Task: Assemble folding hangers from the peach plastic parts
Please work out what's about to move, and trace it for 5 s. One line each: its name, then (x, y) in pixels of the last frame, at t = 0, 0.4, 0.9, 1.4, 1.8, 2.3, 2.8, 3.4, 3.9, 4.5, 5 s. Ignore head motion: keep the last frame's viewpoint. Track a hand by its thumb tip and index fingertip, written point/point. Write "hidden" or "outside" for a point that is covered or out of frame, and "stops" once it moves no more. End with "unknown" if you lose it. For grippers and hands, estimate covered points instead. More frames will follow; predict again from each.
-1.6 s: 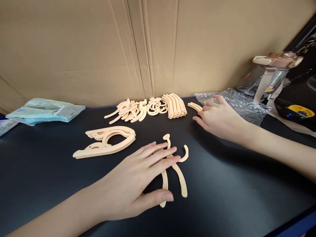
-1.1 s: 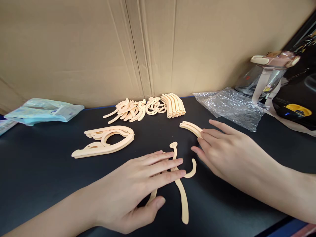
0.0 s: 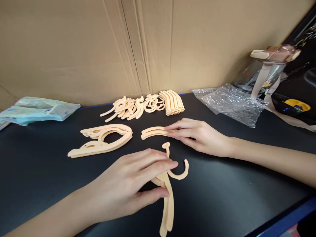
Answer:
peach plastic hanger hook: (176, 175) (176, 175) (180, 183) (190, 103) (183, 107) (178, 117) (186, 109) (182, 116) (181, 118) (181, 121) (179, 133)
curved peach slotted hanger arm: (160, 134) (167, 141) (160, 142) (166, 143) (171, 150) (157, 148) (152, 152) (139, 187) (137, 177) (149, 160) (137, 163)
curved peach slotted hanger arm: (161, 129) (162, 136) (161, 136) stops
left hand: (167, 190)/(177, 168) (152, 160)/(164, 145) (146, 149)/(143, 145) (148, 147)/(143, 150) (141, 142)/(151, 136) (138, 132)/(142, 129) (135, 129)/(141, 133) (154, 142)/(153, 142) (156, 161)/(141, 166) (149, 160)/(149, 165) (158, 165)/(163, 165)
right hand: (179, 137)/(165, 137) (175, 151)/(163, 149) (177, 161)/(170, 158) (190, 112)/(190, 121) (187, 116)/(187, 123) (184, 119)/(183, 131) (184, 116)/(179, 112) (180, 126)/(173, 115) (179, 131)/(171, 119) (178, 137)/(175, 141) (177, 151)/(174, 148)

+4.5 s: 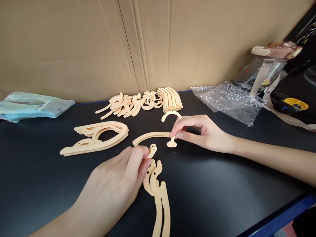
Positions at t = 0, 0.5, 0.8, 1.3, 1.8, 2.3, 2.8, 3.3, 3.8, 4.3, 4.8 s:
peach plastic hanger hook: (178, 119) (175, 131) (173, 137) (172, 142) (172, 136) (156, 119) (141, 119) (146, 133) (158, 139) stops
curved peach slotted hanger arm: (144, 159) (131, 162) (135, 161) (136, 163) (126, 164) (127, 171) (122, 177) (122, 190) (128, 204) (126, 204) (129, 202)
curved peach slotted hanger arm: (156, 134) (156, 134) (156, 134) (156, 134) (156, 134) (162, 134) (175, 141) (182, 147) (185, 149) (186, 150) (187, 153)
left hand: (144, 159)/(144, 164) (153, 164)/(158, 164) (154, 171)/(161, 172) (154, 177)/(165, 176) (156, 172)/(163, 167) (146, 159)/(150, 147) (146, 140)/(148, 144) (154, 150)/(154, 156) (164, 157)/(166, 167) (165, 159)/(164, 171) (170, 163)/(161, 176)
right hand: (174, 135)/(172, 140) (172, 150)/(169, 147) (172, 158)/(167, 152) (172, 162)/(168, 161) (169, 156)/(167, 155) (175, 139)/(168, 132) (170, 145)/(169, 143) (171, 160)/(173, 151) (168, 169)/(169, 159) (169, 170)/(166, 160) (169, 172)/(167, 161)

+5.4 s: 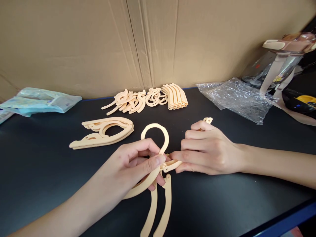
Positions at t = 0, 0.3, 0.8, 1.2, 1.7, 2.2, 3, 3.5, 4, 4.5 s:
peach plastic hanger hook: (164, 132) (166, 133) (164, 129) (166, 130) (158, 122) (164, 124) (168, 118) (171, 119) stops
curved peach slotted hanger arm: (140, 189) (140, 190) (140, 186) (141, 187) (154, 171) (149, 175) (161, 144) (170, 144) (174, 142) (171, 143)
curved peach slotted hanger arm: (192, 150) (193, 151) (193, 150) (193, 150) (177, 118) (168, 122) (168, 116) (170, 117) (171, 116) (173, 116)
flat notched peach hanger extension: (154, 195) (154, 195) (154, 195) (154, 195) (154, 195) (154, 195) (154, 195) (154, 195) (141, 185) (140, 190)
left hand: (174, 155)/(163, 170) (174, 156)/(165, 170) (173, 152)/(161, 168) (171, 151)/(160, 168) (168, 161)/(168, 152) (164, 170)/(173, 155) (150, 146)/(162, 140) (152, 147)/(166, 145) (155, 161)/(161, 162) (147, 158)/(152, 154)
right hand: (176, 169)/(173, 157) (176, 172)/(177, 159) (174, 169)/(176, 157) (173, 167)/(175, 155) (179, 136)/(177, 130) (183, 147)/(169, 142) (175, 145)/(175, 128) (177, 141)/(179, 126) (181, 137)/(178, 134) (179, 158)/(174, 158)

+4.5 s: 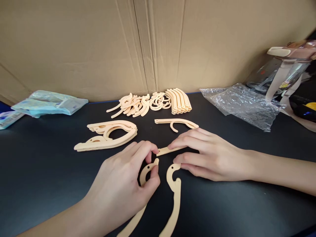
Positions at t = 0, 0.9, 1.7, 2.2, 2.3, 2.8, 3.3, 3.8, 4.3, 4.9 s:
peach plastic hanger hook: (176, 122) (176, 124) (174, 124) (174, 123) (174, 123) (174, 126) (171, 134) stops
curved peach slotted hanger arm: (175, 148) (177, 154) (180, 161) (177, 160) (178, 159) (172, 163) (172, 156) (171, 153) (172, 155) (172, 157)
curved peach slotted hanger arm: (177, 120) (176, 122) (175, 121) (175, 120) (175, 121) (174, 125) (168, 132) (168, 133) stops
flat notched peach hanger extension: (143, 197) hidden (137, 186) (136, 182) (137, 184) (129, 180) (130, 177) (129, 166) (128, 173) (129, 174)
right hand: (183, 164)/(177, 164) (183, 158)/(178, 157) (185, 169)/(178, 163) (180, 157)/(176, 146) (179, 145)/(174, 135) (178, 151)/(171, 134) (182, 161)/(178, 157) (184, 156)/(180, 152) (185, 158)/(180, 153) (186, 160)/(182, 155)

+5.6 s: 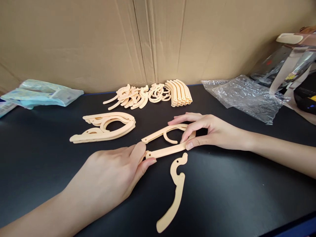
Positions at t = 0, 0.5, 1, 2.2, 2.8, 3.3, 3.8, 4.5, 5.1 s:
peach plastic hanger hook: (170, 130) (169, 131) (164, 126) (161, 121) (165, 128) (166, 128) (165, 130) (172, 138) (176, 140)
curved peach slotted hanger arm: (171, 150) (169, 151) (171, 170) (179, 168) (169, 152) (167, 150) (164, 150) (169, 162) (169, 164)
curved peach slotted hanger arm: (165, 130) (165, 131) (163, 124) (163, 120) (164, 125) (163, 126) (162, 128) (172, 133) (198, 139)
flat notched peach hanger extension: (127, 167) (125, 168) (123, 168) (164, 185) (152, 152) (149, 147) (148, 147) (150, 154) (157, 149)
left hand: (151, 157)/(139, 168) (151, 161)/(140, 165) (141, 187)/(145, 195) (165, 207)/(181, 186) (140, 164)/(165, 158) (142, 155)/(161, 155) (142, 153)/(162, 142) (143, 160)/(167, 156) (149, 167)/(168, 156)
right hand: (184, 151)/(182, 148) (185, 151)/(182, 148) (185, 161)/(177, 145) (182, 162)/(172, 141) (183, 160)/(174, 142) (183, 160)/(175, 143) (183, 159)/(175, 144) (181, 143)/(171, 133) (203, 143)/(194, 139)

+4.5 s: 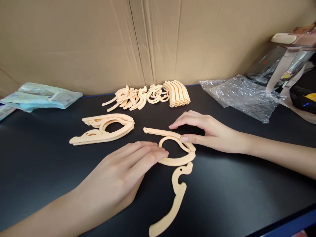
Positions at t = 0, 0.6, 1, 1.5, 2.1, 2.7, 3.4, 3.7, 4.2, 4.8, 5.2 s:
peach plastic hanger hook: (170, 138) (174, 140) (179, 128) (171, 132) (160, 131) (156, 130) (152, 136) (154, 135) (154, 135) (156, 133) (156, 132)
curved peach slotted hanger arm: (168, 161) (167, 163) (165, 145) (152, 137) (142, 129) (139, 126) (136, 127) (137, 128) (138, 127) (141, 124) (141, 124)
curved peach slotted hanger arm: (170, 134) (196, 138) (211, 148) (188, 159) (174, 156) (163, 163) (156, 164) (159, 166) (160, 165) (163, 167) (164, 167)
flat notched peach hanger extension: (149, 154) (155, 149) (155, 131) (156, 122) (153, 121) (152, 119) (150, 120) (150, 119) (150, 118) (152, 116) (152, 116)
flat notched peach hanger extension: (179, 196) (179, 196) (179, 196) (179, 196) (179, 199) (236, 168) (210, 144) (213, 150) (212, 159) (212, 172) (212, 180)
left hand: (142, 160)/(166, 156) (148, 167)/(166, 156) (154, 142)/(170, 134) (144, 146)/(162, 133) (153, 152)/(154, 155) (179, 167)/(176, 153) (178, 168)/(183, 169) (179, 169)/(182, 174) (180, 168)/(181, 171) (179, 170)/(188, 167) (181, 170)/(187, 166)
right hand: (179, 143)/(169, 133) (201, 143)/(192, 138) (219, 148)/(212, 149) (200, 155)/(195, 159) (186, 197)/(174, 187) (220, 153)/(222, 149) (201, 149)/(203, 153) (203, 150)/(203, 156) (203, 161)/(199, 163) (209, 181)/(196, 167) (205, 186)/(192, 164)

